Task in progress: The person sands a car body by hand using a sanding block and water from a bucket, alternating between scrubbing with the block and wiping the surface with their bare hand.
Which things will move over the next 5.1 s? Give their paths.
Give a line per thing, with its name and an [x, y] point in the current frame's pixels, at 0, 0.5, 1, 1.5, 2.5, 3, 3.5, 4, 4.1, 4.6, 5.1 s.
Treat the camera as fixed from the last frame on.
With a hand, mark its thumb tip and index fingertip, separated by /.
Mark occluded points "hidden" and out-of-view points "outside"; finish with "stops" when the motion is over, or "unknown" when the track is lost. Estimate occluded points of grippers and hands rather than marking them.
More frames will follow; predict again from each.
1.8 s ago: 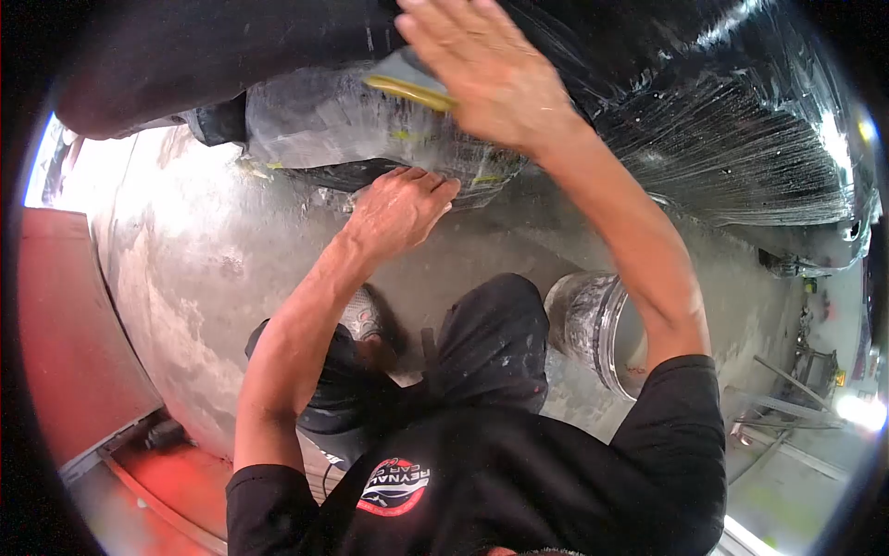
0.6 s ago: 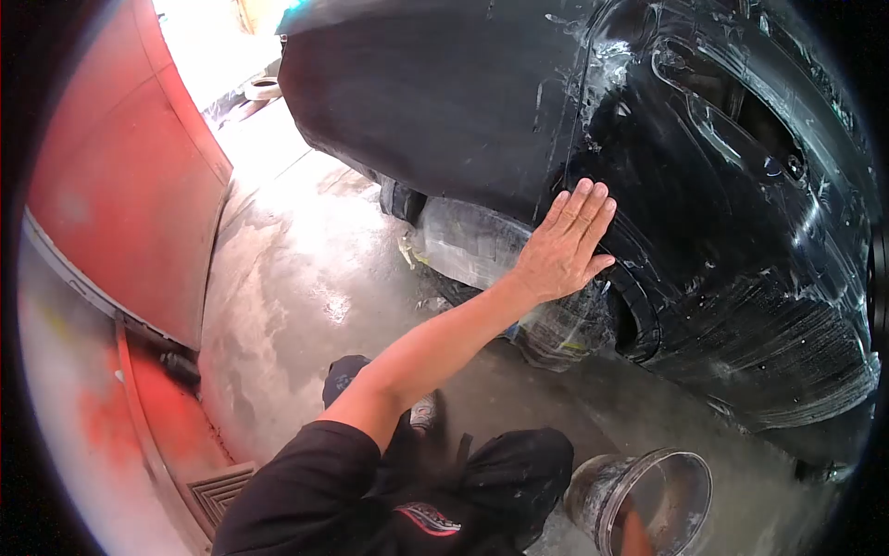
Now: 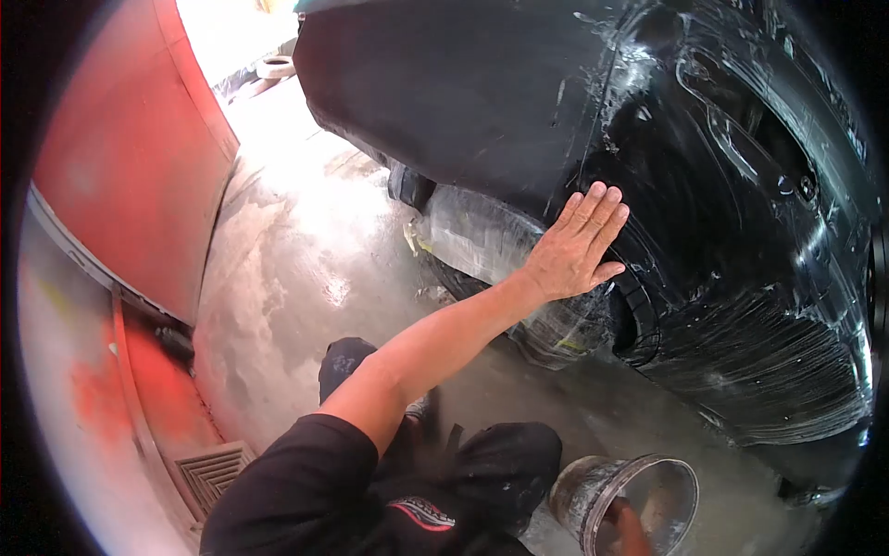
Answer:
yellow sanding block wrapped in gray sandpaper: hidden [774, 271] [624, 326] [568, 365] [616, 235] [617, 227] [619, 210] [622, 197] [650, 141] [662, 109] [630, 169]
left hand: [619, 270]/[621, 206] [672, 291]/[694, 233] [590, 298]/[589, 246] [573, 392]/[583, 322] [604, 244]/[615, 202] [601, 234]/[617, 199] [607, 214]/[617, 173] [609, 198]/[618, 157] [629, 160]/[639, 116] [642, 128]/[652, 79] [627, 166]/[632, 123]
right hand: [621, 485]/[620, 483] [787, 274]/[778, 265] [627, 353]/[629, 345] [576, 337]/[569, 330] [749, 207]/[764, 165] [749, 208]/[762, 163] [751, 208]/[766, 166] stops

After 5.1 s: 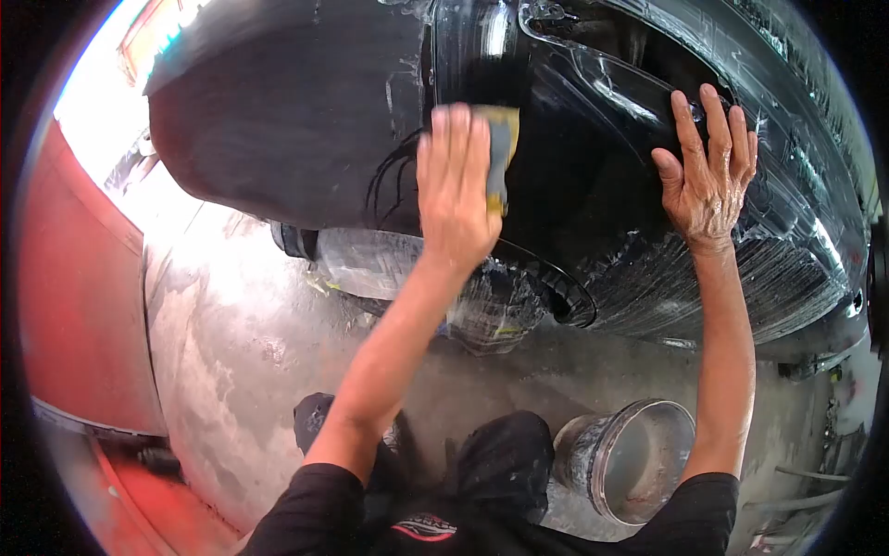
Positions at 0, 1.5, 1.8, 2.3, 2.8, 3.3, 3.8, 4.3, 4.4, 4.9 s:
yellow sanding block wrapped in gray sandpaper: [492, 156] [544, 112] [535, 130] [566, 129] [502, 164] [503, 134] [533, 76] [495, 135] [493, 181] [505, 173]
left hand: [489, 153]/[480, 103] [520, 130]/[534, 72] [514, 155]/[525, 100] [532, 149]/[561, 92] [492, 173]/[495, 121] [496, 134]/[496, 82] [496, 98]/[528, 31] [489, 145]/[485, 91] [479, 176]/[482, 122] [489, 200]/[486, 146]

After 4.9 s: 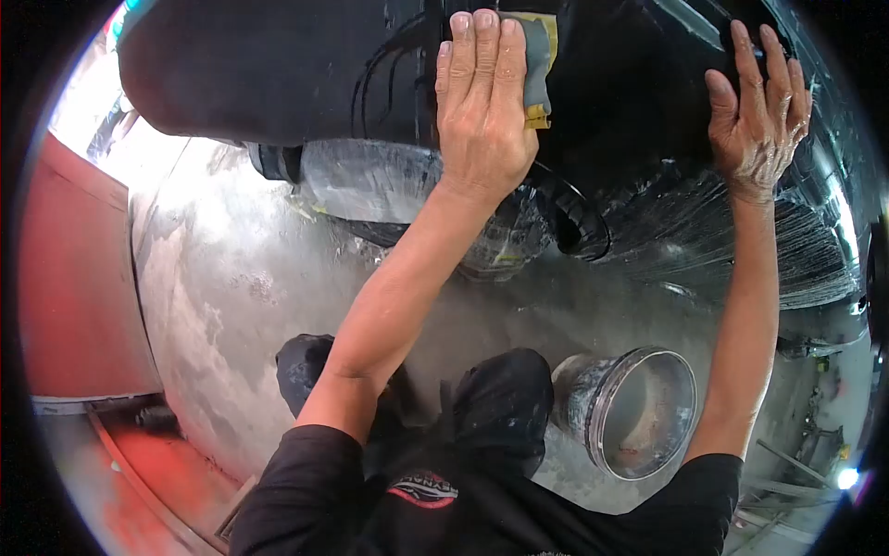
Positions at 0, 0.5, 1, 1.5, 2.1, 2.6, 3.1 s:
yellow sanding block wrapped in gray sandpaper: [528, 69] [508, 139] [529, 71] [469, 109] [579, 127] [672, 113] [737, 129]
left hand: [505, 100]/[506, 34] [499, 134]/[490, 81] [512, 92]/[511, 24] [440, 97]/[504, 71] [545, 95]/[608, 89] [631, 87]/[707, 91] [712, 116]/[755, 102]
right hand: [710, 73]/[724, 24] [711, 73]/[724, 23] [712, 70]/[731, 32] [715, 69]/[745, 35] [719, 70]/[749, 36] [781, 113]/[813, 92] [792, 122]/[815, 97]

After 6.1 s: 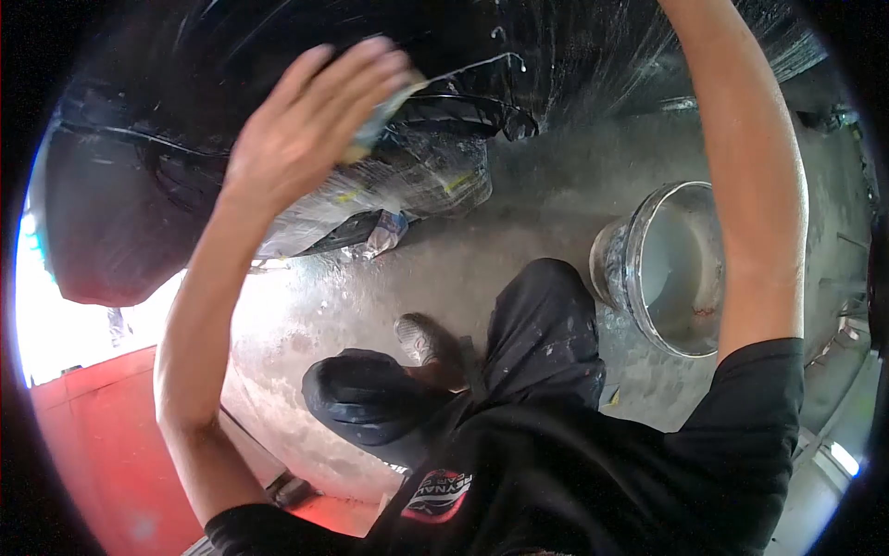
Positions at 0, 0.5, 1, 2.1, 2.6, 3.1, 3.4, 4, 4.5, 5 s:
yellow sanding block wrapped in gray sandpaper: hidden hidden [522, 127] [498, 70] [520, 79] [450, 84] [357, 85] [241, 123] [246, 135] [192, 114]

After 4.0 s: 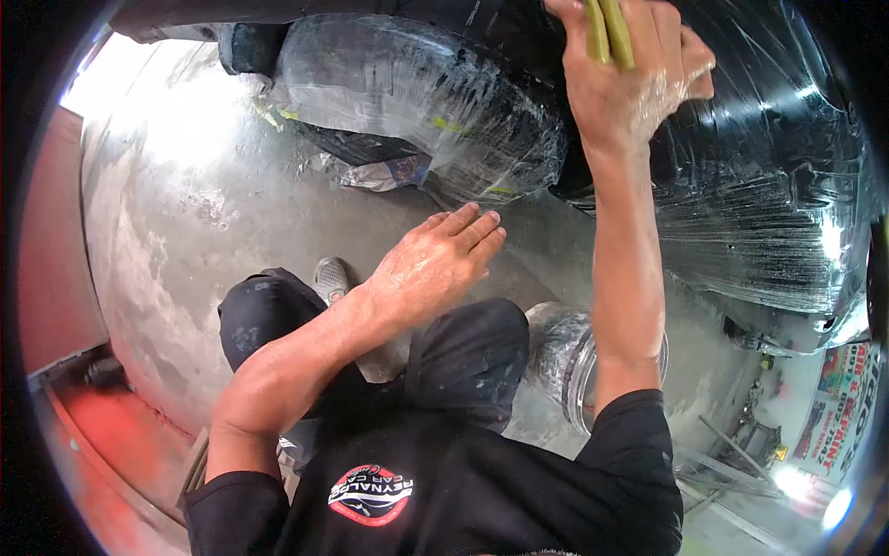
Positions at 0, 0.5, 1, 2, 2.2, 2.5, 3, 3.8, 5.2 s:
yellow sanding block wrapped in gray sandpaper: [607, 28] [591, 33] outside outside [631, 25] outside [714, 119] [563, 177] [625, 64]
left hand: [478, 273]/[497, 232] [477, 266]/[495, 229] [475, 264]/[490, 226] [472, 266]/[489, 225] [471, 265]/[488, 224] [502, 204]/[531, 145] [566, 83]/[596, 9] [499, 115]/[520, 94] [471, 121]/[467, 113]
right hand: [560, 6]/[599, 12] [540, 8]/[581, 21] outside outside outside outside [703, 103]/[697, 74] [553, 202]/[560, 117] [638, 90]/[644, 34]

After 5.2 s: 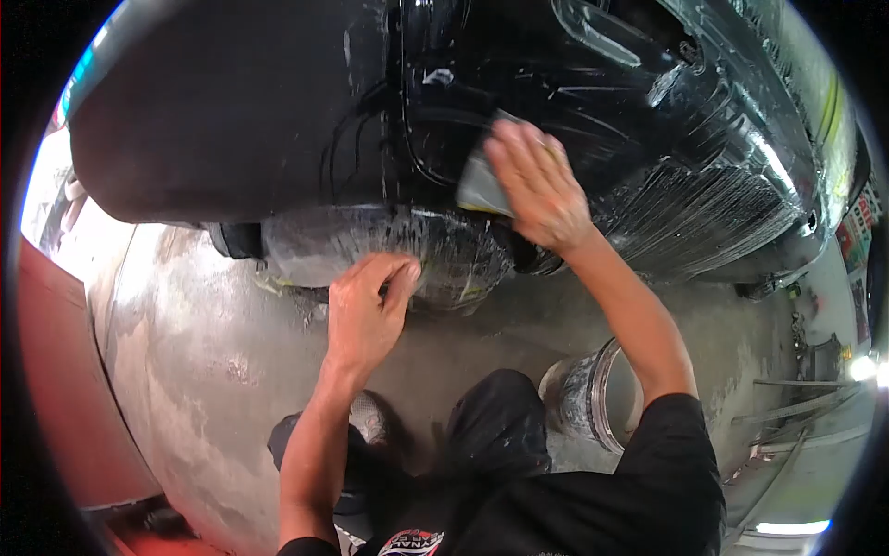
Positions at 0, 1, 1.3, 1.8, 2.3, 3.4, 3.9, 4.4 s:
yellow sanding block wrapped in gray sandpaper: [490, 174] [450, 114] [430, 65] [425, 37] [403, 30] [417, 16] outside outside
left hand: [408, 270]/[404, 265] [434, 274]/[432, 269] [431, 275]/[428, 268] [431, 275]/[428, 268] [438, 280]/[434, 273] [437, 284]/[434, 276] [448, 282]/[445, 275] [450, 286]/[448, 280]
right hand: [510, 185]/[492, 143] [463, 121]/[456, 68] [452, 86]/[451, 30] [447, 57]/outside [442, 43]/outside [454, 30]/outside outside [475, 13]/outside

